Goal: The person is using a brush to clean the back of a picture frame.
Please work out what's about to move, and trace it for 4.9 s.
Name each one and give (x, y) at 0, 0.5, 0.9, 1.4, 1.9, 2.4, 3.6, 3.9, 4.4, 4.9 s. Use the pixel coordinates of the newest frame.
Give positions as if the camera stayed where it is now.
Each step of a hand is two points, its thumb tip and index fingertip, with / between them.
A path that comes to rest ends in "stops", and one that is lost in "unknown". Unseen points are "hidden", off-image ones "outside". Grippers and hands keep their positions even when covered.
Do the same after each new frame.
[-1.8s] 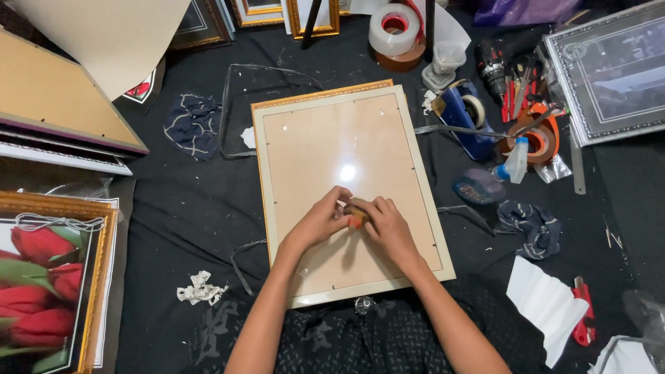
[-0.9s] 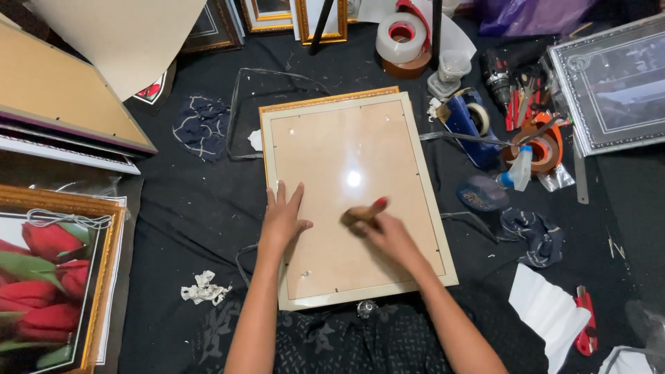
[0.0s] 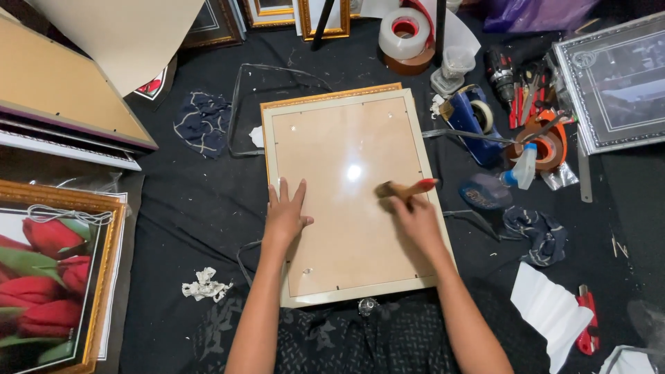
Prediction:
wooden paintbrush with red-tipped handle: (405, 190) (328, 251) (433, 183) (337, 245) (436, 183) (409, 191) (391, 196) (360, 216) (400, 193) (422, 186)
right hand: (382, 197)/(386, 197) (335, 259)/(319, 245) (420, 190)/(425, 178) (330, 259)/(335, 264) (423, 189)/(428, 181) (389, 193)/(393, 193) (394, 208)/(396, 205) (340, 228)/(347, 234) (386, 200)/(389, 195) (401, 191)/(409, 187)

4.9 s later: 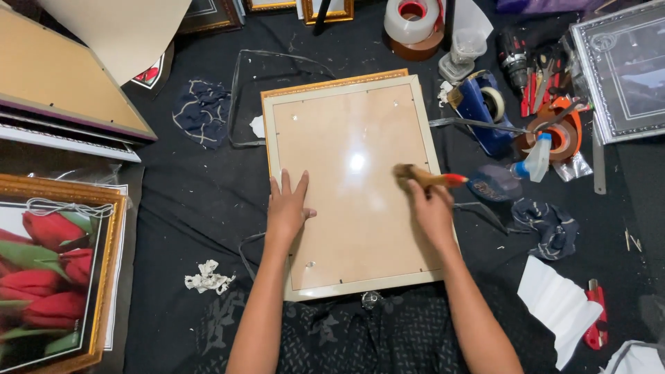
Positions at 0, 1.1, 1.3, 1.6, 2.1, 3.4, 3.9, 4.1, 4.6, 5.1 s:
wooden paintbrush with red-tipped handle: (427, 179) (405, 185) (358, 212) (413, 183) (334, 239) (418, 184) (414, 182) (440, 176) (373, 205) (372, 223)
left hand: (315, 213)/(306, 175) (315, 214)/(306, 176) (315, 214)/(306, 176) (315, 214)/(306, 175) (315, 214)/(306, 175) (315, 214)/(306, 176) (315, 213)/(306, 176) (315, 213)/(306, 175) (316, 214)/(306, 177) (363, 227)/(375, 195)
right hand: (405, 183)/(413, 179) (414, 202)/(403, 178) (369, 229)/(363, 218) (392, 191)/(394, 191) (343, 253)/(341, 248) (412, 194)/(412, 174) (387, 187)/(387, 178) (426, 181)/(431, 175) (355, 219)/(357, 217) (375, 227)/(366, 205)

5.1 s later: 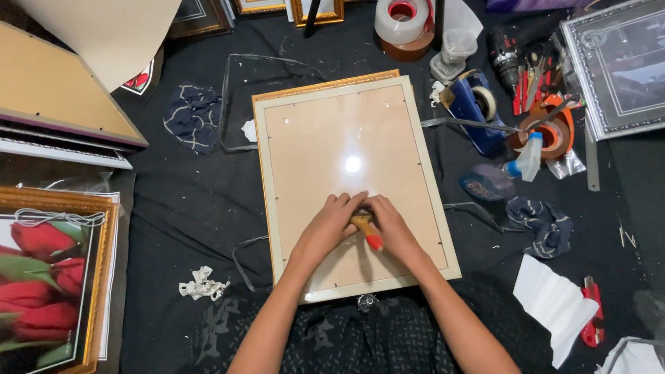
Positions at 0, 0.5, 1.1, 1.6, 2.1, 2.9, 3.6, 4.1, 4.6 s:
wooden paintbrush with red-tipped handle: (365, 225) (299, 177) (265, 172) (343, 189) (358, 201) (311, 185) (285, 171) (312, 181) (306, 178)
left hand: (356, 230)/(367, 197) (306, 182)/(302, 185) (271, 177)/(264, 165) (361, 194)/(349, 195) (378, 210)/(378, 197) (330, 187)/(326, 179) (301, 169)/(291, 172) (305, 191)/(305, 163) (308, 192)/(309, 161)
right hand: (368, 229)/(359, 207) (410, 192)/(417, 171) stops

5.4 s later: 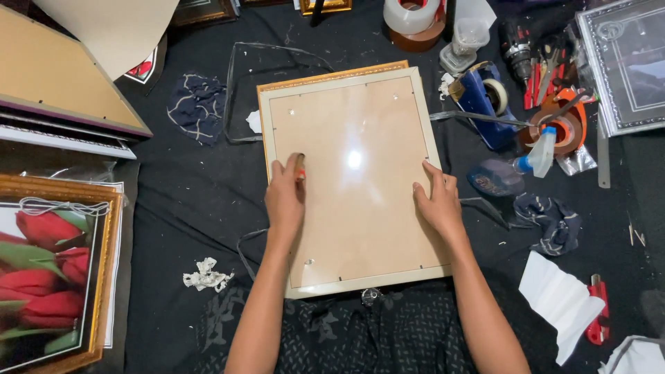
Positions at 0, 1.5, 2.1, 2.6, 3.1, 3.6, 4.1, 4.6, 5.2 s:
wooden paintbrush with red-tipped handle: (299, 168) (387, 215) (320, 175) (292, 165) (368, 193) (357, 185) (299, 166) (315, 171) (323, 170)
left hand: (299, 184)/(300, 155) (391, 224)/(396, 209) (322, 182)/(324, 176) (301, 164)/(299, 162) (372, 202)/(367, 197) (359, 196)/(364, 184) (309, 167)/(301, 165) (331, 178)/(332, 168) (336, 174)/(333, 174)

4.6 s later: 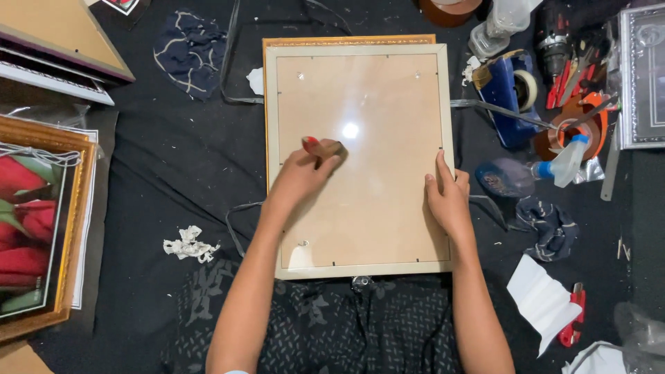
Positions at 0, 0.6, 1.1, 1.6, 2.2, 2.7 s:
wooden paintbrush with red-tipped handle: (324, 149) (333, 149) (325, 146) (297, 136) (383, 193) (310, 156)
left hand: (342, 160)/(342, 148) (348, 156)/(342, 153) (342, 155)/(337, 140) (320, 136)/(306, 138) (403, 206)/(394, 201) (300, 182)/(312, 134)

